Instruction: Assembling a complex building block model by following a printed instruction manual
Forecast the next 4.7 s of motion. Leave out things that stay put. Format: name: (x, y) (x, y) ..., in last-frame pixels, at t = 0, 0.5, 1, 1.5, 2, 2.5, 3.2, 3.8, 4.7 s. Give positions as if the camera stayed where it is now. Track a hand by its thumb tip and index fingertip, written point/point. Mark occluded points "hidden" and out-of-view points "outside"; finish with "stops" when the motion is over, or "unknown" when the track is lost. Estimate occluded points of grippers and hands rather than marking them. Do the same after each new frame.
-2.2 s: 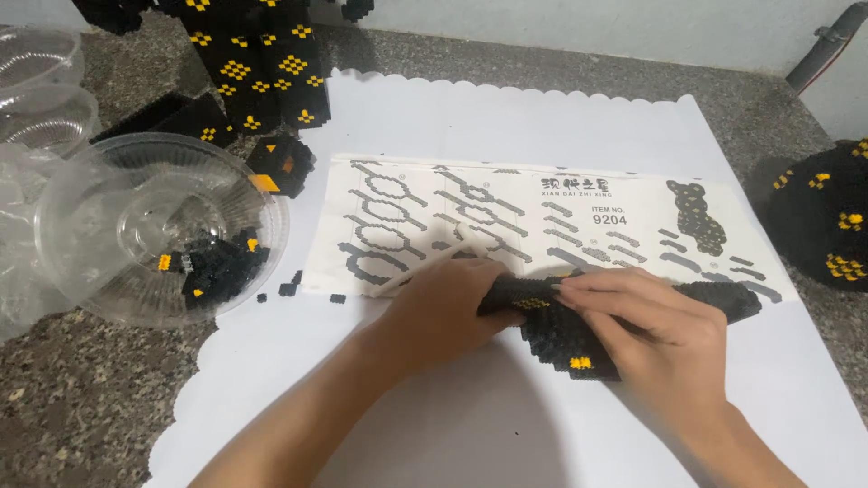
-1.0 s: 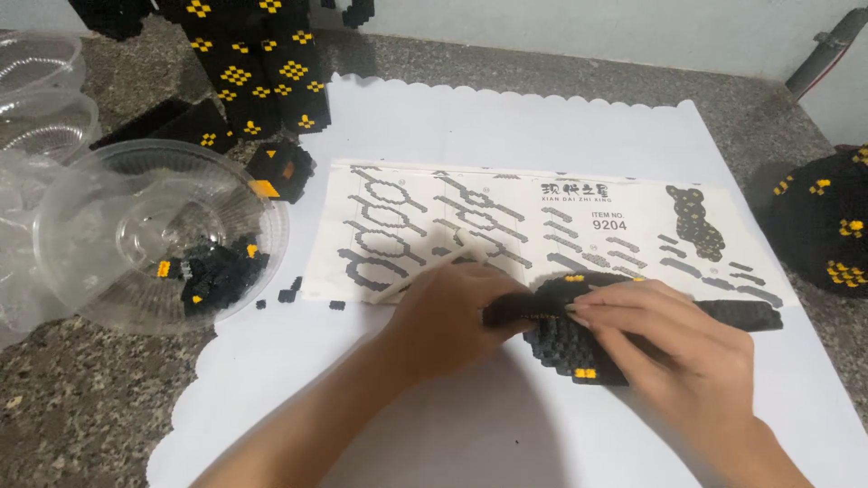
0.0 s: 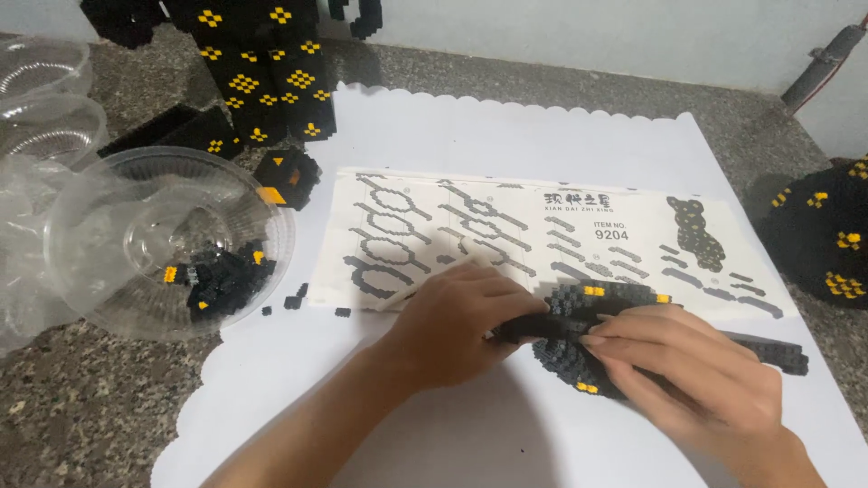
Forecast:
black and yellow block assembly with two ears: (612, 338) (610, 338) (607, 335) (621, 353) (626, 355) (619, 354) stops
left hand: (524, 329)/(540, 312) (523, 328)/(539, 312) (536, 330)/(534, 318) (540, 347)/(512, 341) (560, 326)/(561, 313) (548, 340)/(541, 306) (547, 338)/(537, 312) (557, 333)/(557, 316) (553, 335)/(549, 299)
right hand: (601, 362)/(600, 353) (599, 359)/(596, 349) (598, 343)/(590, 336) (596, 332)/(585, 329) (601, 334)/(587, 328) stops

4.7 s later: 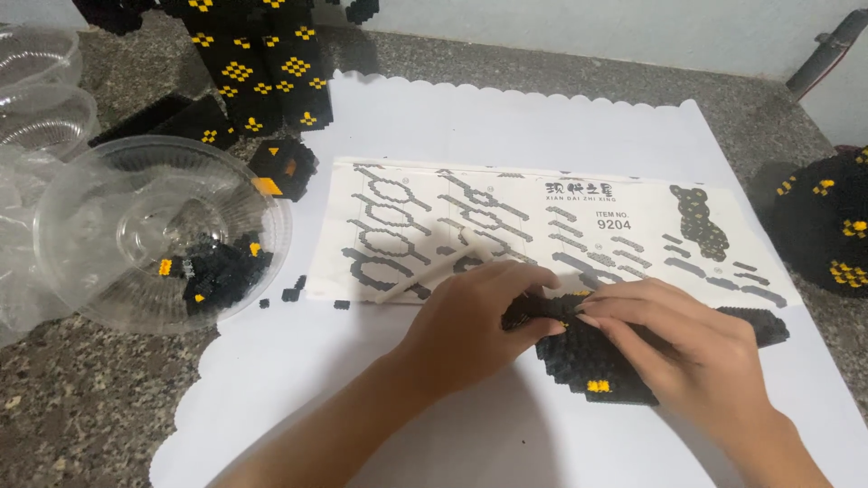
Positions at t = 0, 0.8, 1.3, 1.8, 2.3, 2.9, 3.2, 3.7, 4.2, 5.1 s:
black and yellow block assembly with two ears: (616, 348) (616, 348) (615, 349) (615, 349) (615, 348) (617, 348) (617, 347) (628, 318) stops
left hand: (554, 327)/(550, 290) (555, 326)/(550, 292) (553, 326)/(549, 291) (554, 326)/(550, 295) (563, 320)/(558, 306) (561, 317)/(565, 307) (557, 329)/(558, 301) (558, 318)/(576, 300) (560, 319)/(577, 306) (559, 318)/(579, 309)
right hand: (605, 322)/(590, 317) (605, 322)/(589, 318) (605, 326)/(588, 319) (604, 324)/(590, 319) (605, 322)/(591, 317) (598, 323)/(596, 306) (599, 322)/(597, 307) (618, 340)/(617, 326) (616, 351)/(619, 331) (615, 352)/(622, 340)

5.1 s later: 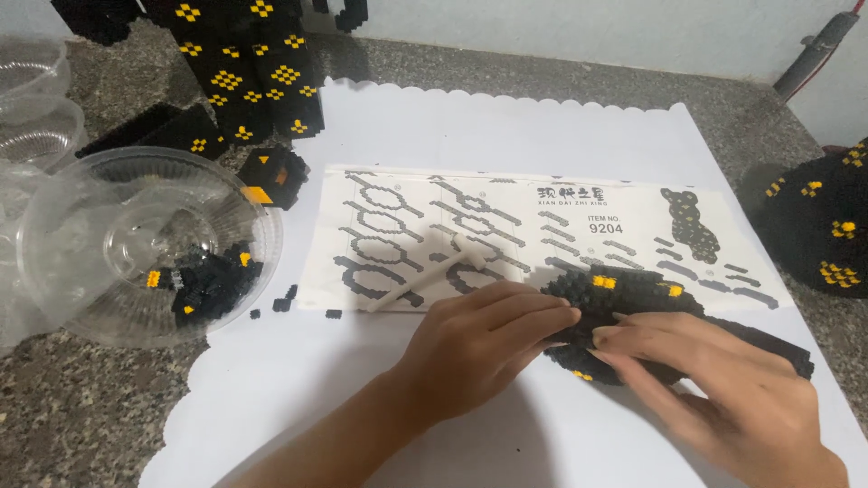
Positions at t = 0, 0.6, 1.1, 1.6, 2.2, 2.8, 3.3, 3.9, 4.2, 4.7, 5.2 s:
black and yellow block assembly with two ears: (621, 327) (621, 326) (620, 325) (626, 364) (628, 365) (629, 365) (639, 367) (649, 371) stops
small white plastic hammer: (423, 278) (423, 278) (423, 278) (423, 278) (423, 278) (425, 276) (542, 256) (565, 297) (563, 289) (566, 294) (573, 292)
left hand: (550, 325)/(569, 316) (546, 329)/(568, 318) (553, 330)/(568, 313) (567, 347)/(567, 319) (574, 338)/(576, 339) (544, 314)/(553, 311) (537, 267)/(495, 306) (556, 324)/(594, 304) (557, 309)/(575, 297) (556, 328)/(603, 326) (565, 321)/(615, 291)
right hand: (606, 359)/(612, 347) (603, 365)/(605, 346) (607, 362)/(605, 343) (616, 349)/(607, 321) (602, 346)/(609, 312) (587, 366)/(578, 293) (592, 346)/(570, 314) (591, 345)/(575, 334) (599, 347)/(575, 333) (596, 389)/(580, 276) (594, 389)/(572, 292)

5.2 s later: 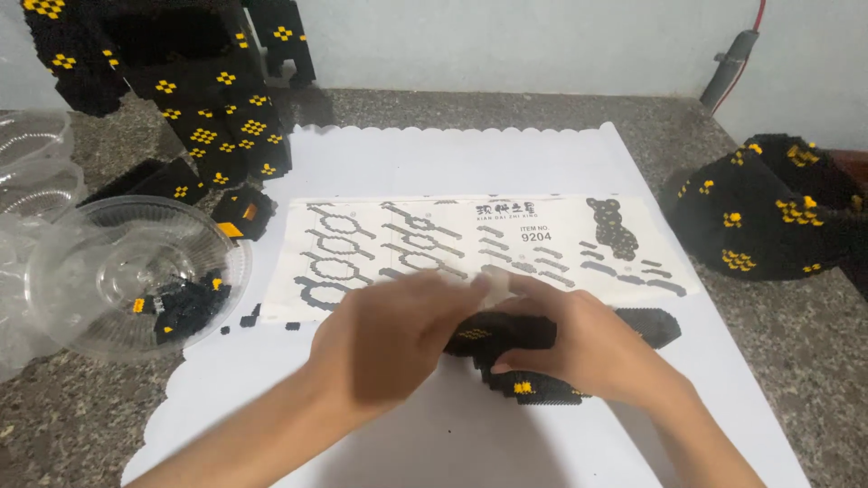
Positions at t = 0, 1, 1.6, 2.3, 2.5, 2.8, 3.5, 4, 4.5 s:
small white plastic hammer: (480, 287) (469, 303) (483, 304) (489, 293) (492, 291) (490, 289) (450, 286) (427, 284) (401, 305)
left hand: (455, 308)/(499, 281) (459, 333)/(492, 292) (469, 327)/(505, 296) (460, 317)/(507, 296) (473, 315)/(512, 287) (477, 311)/(513, 291) (402, 281)/(394, 303) (408, 296)/(426, 295) (337, 278)/(342, 288)
right hand: (498, 367)/(481, 288) (497, 367)/(486, 320) (499, 366)/(490, 333) (499, 365)/(485, 325) (499, 363)/(487, 326) (500, 361)/(498, 328) (545, 300)/(532, 254) (584, 251)/(580, 255) (578, 261)/(576, 274)

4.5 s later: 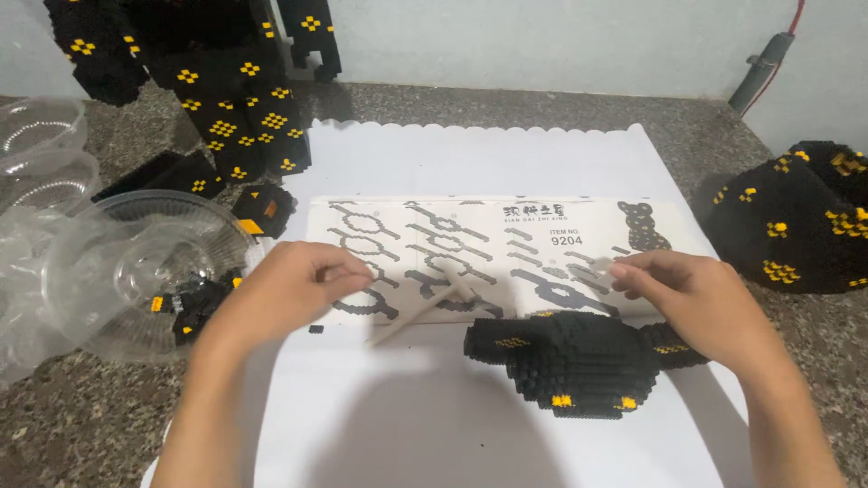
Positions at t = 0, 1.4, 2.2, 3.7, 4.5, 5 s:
tiny black brick: hidden hidden hidden hidden (228, 302) (314, 306)
left hand: (366, 281)/(369, 292) (200, 267)/(209, 266) (175, 315)/(172, 294) (219, 322)/(221, 305) (218, 327)/(223, 303) (279, 301)/(312, 302)

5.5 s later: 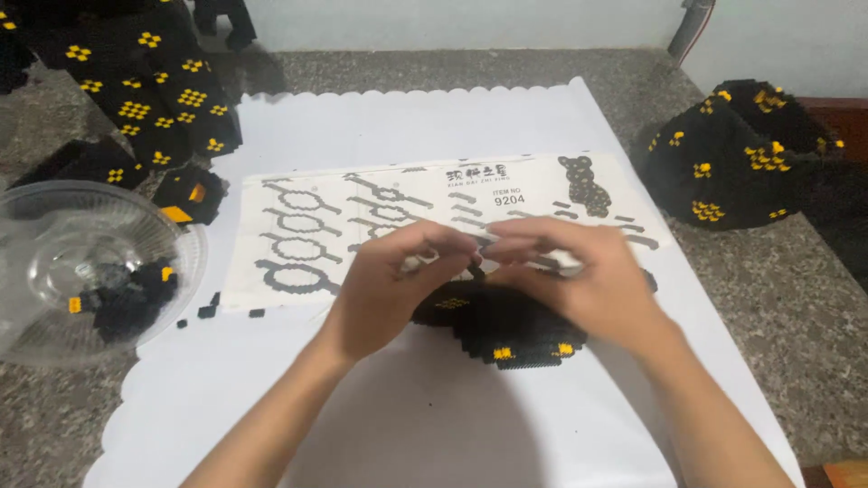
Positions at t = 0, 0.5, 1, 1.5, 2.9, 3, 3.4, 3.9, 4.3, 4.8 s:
tiny black brick: (479, 255) (480, 253) (503, 228) (545, 197) (496, 272) (492, 277) hidden hidden hidden hidden
left hand: (461, 260)/(473, 254) (369, 212)/(364, 194) (327, 194)/(336, 189) (359, 208)/(369, 205) (449, 308)/(458, 284) stops
right hand: (502, 275)/(494, 234) (489, 265)/(483, 252) (511, 242)/(500, 217) (541, 208)/(542, 186) (498, 286)/(497, 267) (491, 299)/(501, 288) (487, 302)/(491, 285) (492, 304)/(482, 288) (493, 300)/(487, 266) (491, 300)/(487, 271)

